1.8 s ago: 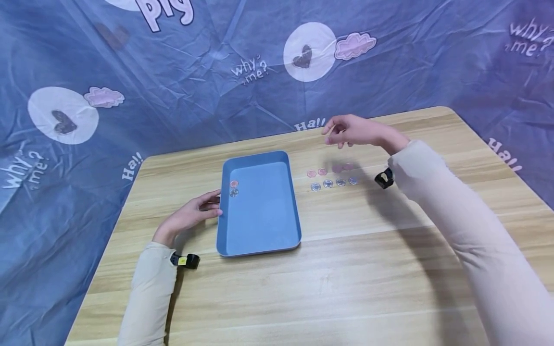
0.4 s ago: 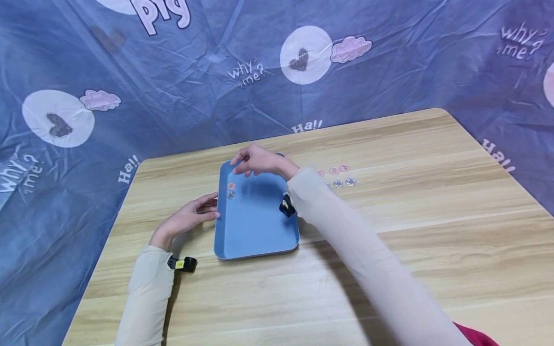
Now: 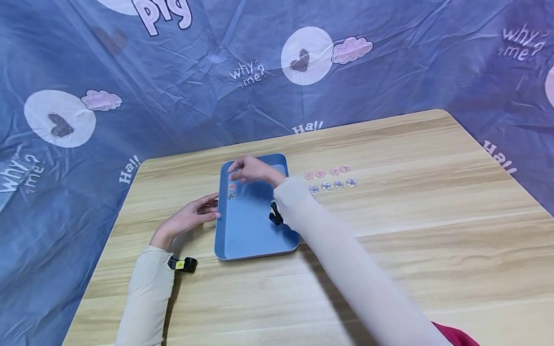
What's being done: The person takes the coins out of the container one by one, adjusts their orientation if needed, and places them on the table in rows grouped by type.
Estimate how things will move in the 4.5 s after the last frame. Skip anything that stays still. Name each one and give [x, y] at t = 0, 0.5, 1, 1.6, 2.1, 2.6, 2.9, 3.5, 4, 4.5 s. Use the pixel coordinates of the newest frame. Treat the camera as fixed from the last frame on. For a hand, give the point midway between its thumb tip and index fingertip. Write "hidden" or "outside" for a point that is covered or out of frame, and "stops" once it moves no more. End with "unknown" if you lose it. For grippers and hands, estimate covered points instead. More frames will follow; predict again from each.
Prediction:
right hand: [232, 176] [231, 188] [235, 193] [236, 196] [237, 197] [236, 198] [237, 199] [240, 201] [238, 201] [236, 204]

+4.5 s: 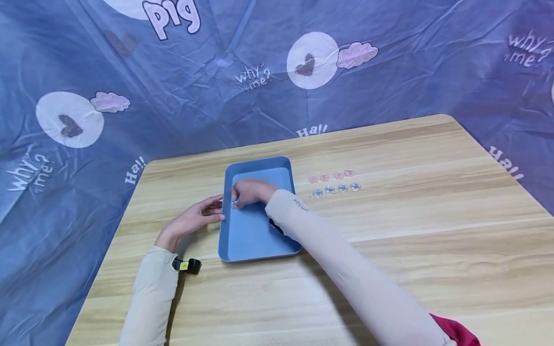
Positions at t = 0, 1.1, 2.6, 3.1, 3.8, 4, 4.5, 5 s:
silver-blue coin: [235, 206] [237, 207] [236, 188] [249, 182] [281, 169] [295, 165] [339, 161] [367, 166]
right hand: [240, 206] [245, 207] [237, 190] [251, 181] [285, 169] [299, 165] [344, 161] [373, 165]

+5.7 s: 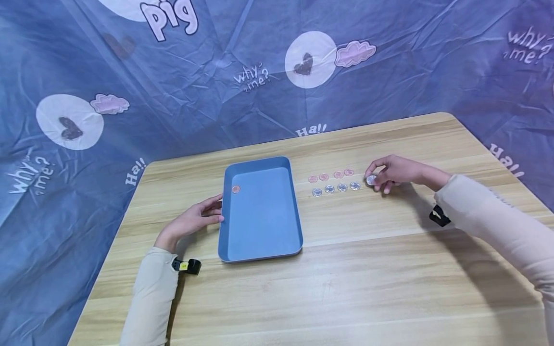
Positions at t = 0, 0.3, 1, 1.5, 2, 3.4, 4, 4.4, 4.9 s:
right hand: [376, 181] [373, 184] [373, 181] [376, 160] [353, 149] [247, 166] [237, 174] [242, 178] [243, 185]

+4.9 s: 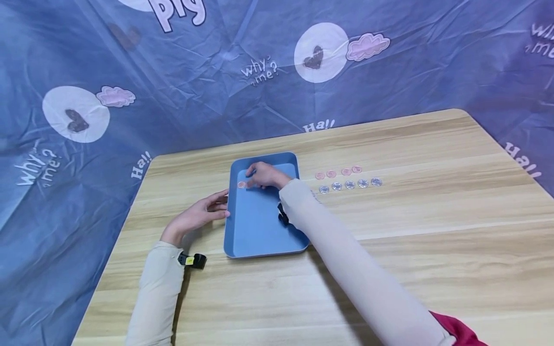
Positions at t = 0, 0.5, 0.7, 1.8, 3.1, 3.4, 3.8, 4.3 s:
pink coin: [241, 185] [241, 185] [241, 184] [244, 185] [217, 165] [214, 160] [226, 137] [261, 125]
right hand: [249, 181] [247, 185] [245, 185] [247, 184] [219, 164] [216, 158] [228, 136] [264, 123]

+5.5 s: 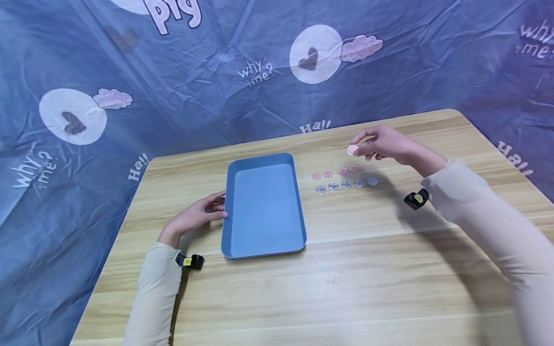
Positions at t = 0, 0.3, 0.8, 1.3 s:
pink coin: [352, 150] [362, 154] [365, 163] hidden
right hand: [359, 149] [370, 153] [373, 162] unknown

